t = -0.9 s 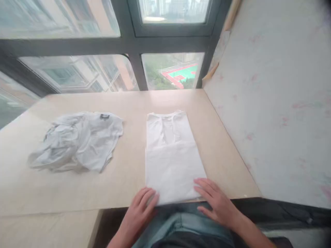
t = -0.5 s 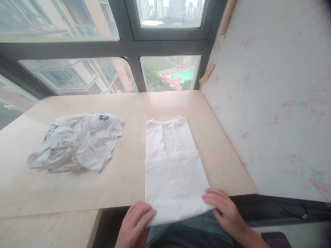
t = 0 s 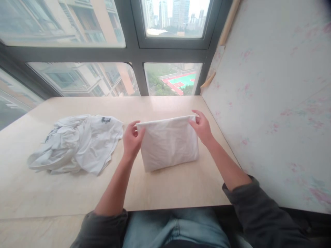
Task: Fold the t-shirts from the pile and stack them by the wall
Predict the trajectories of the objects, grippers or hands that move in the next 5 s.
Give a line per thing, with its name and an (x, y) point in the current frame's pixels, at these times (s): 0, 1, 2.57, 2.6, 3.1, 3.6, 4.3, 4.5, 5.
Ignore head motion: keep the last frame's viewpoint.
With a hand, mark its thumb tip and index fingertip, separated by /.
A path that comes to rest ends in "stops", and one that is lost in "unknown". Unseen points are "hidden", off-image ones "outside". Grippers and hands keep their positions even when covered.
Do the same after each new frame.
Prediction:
plain white t-shirt: (169, 143) (168, 142) (196, 113) stops
white t-shirt with cartoon mouse print: (83, 143) (83, 143) (83, 143) (83, 143) (83, 144) (78, 142) (154, 150) stops
left hand: (144, 130)/(141, 124) (164, 142)/(161, 133) (147, 164)/(148, 155) (147, 164)/(148, 156) (87, 147)/(71, 139) (57, 125)/(61, 118) (163, 152)/(166, 145) (157, 157)/(161, 153) (171, 153)/(173, 151)
right hand: (189, 122)/(191, 112) (169, 137)/(168, 130) (177, 131)/(176, 126) (176, 134)/(174, 129) (173, 143)/(171, 138) (173, 143)/(171, 138) (196, 142)/(195, 138) (195, 147)/(193, 142) (187, 165)/(184, 162)

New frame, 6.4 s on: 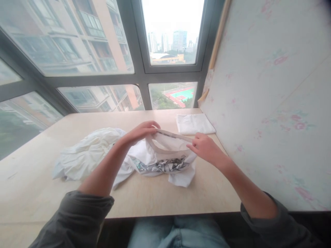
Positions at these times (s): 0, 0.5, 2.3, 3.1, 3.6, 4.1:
white t-shirt with cartoon mouse print: (161, 158) (162, 160) (156, 150) (163, 186) (166, 166) (168, 156)
left hand: (157, 132)/(161, 131) (158, 145)/(164, 137) (102, 101)/(100, 102) (108, 173)/(113, 176) unknown
right hand: (189, 144)/(196, 151) (181, 138)/(177, 137) (199, 67)/(199, 68) (217, 147)/(213, 144) unknown

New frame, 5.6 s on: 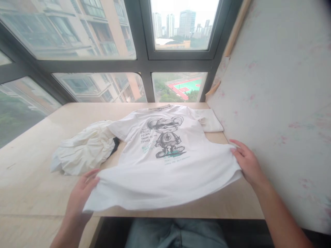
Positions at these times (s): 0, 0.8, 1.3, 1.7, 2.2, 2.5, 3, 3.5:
white t-shirt with cartoon mouse print: (167, 153) (169, 159) (170, 161) (170, 161) (170, 161) (170, 161) (170, 161) (166, 157)
crumpled cream t-shirt: (84, 149) (84, 149) (82, 148) (78, 141) stops
right hand: (230, 149)/(228, 142) (233, 171)/(231, 166) (178, 161)/(175, 151) (158, 166)/(157, 154) (155, 166)/(154, 156) (131, 184)/(128, 167) (186, 116)/(187, 114) (197, 111)/(199, 112)

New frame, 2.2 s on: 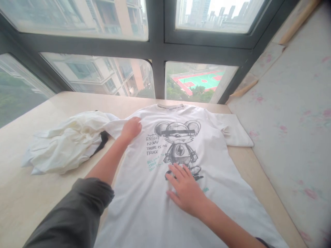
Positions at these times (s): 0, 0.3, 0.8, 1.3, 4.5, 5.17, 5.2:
white t-shirt with cartoon mouse print: (177, 172) (177, 172) (177, 172) (173, 165) (177, 164) (175, 173) (175, 172)
left hand: (140, 123)/(141, 119) (154, 114)/(149, 109) (161, 124)/(158, 116) (196, 199)/(205, 193) unknown
right hand: (167, 192)/(165, 176) (133, 220)/(130, 191) (209, 124)/(209, 120) (218, 115)/(220, 117) (180, 120)/(176, 114) (240, 203)/(236, 191) (240, 203)/(236, 191)

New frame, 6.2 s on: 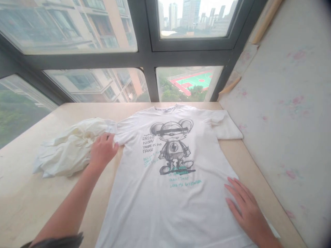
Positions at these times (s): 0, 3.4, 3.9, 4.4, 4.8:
white t-shirt with cartoon mouse print: (172, 169) (167, 162) (169, 161) (169, 161) (169, 155)
right hand: (228, 199)/(224, 186) (218, 115)/(218, 113) (193, 111)/(190, 108) (211, 122)/(210, 119) (206, 118)/(208, 121)

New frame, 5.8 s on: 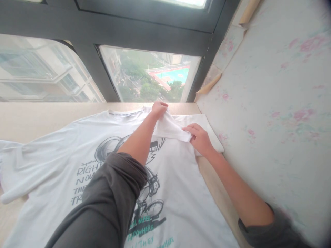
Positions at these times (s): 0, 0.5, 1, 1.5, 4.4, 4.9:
white t-shirt with cartoon mouse print: (134, 183) (136, 183) (131, 190) (130, 200) (122, 199) hidden
left hand: (169, 107)/(167, 107) (166, 108)/(163, 104) (158, 126)/(156, 118) (170, 148)/(168, 144) unknown
right hand: (190, 136)/(181, 132) (190, 142)/(181, 140) (185, 144)/(182, 143) (193, 147)/(189, 143) (139, 119)/(138, 114) (153, 195)/(143, 184)

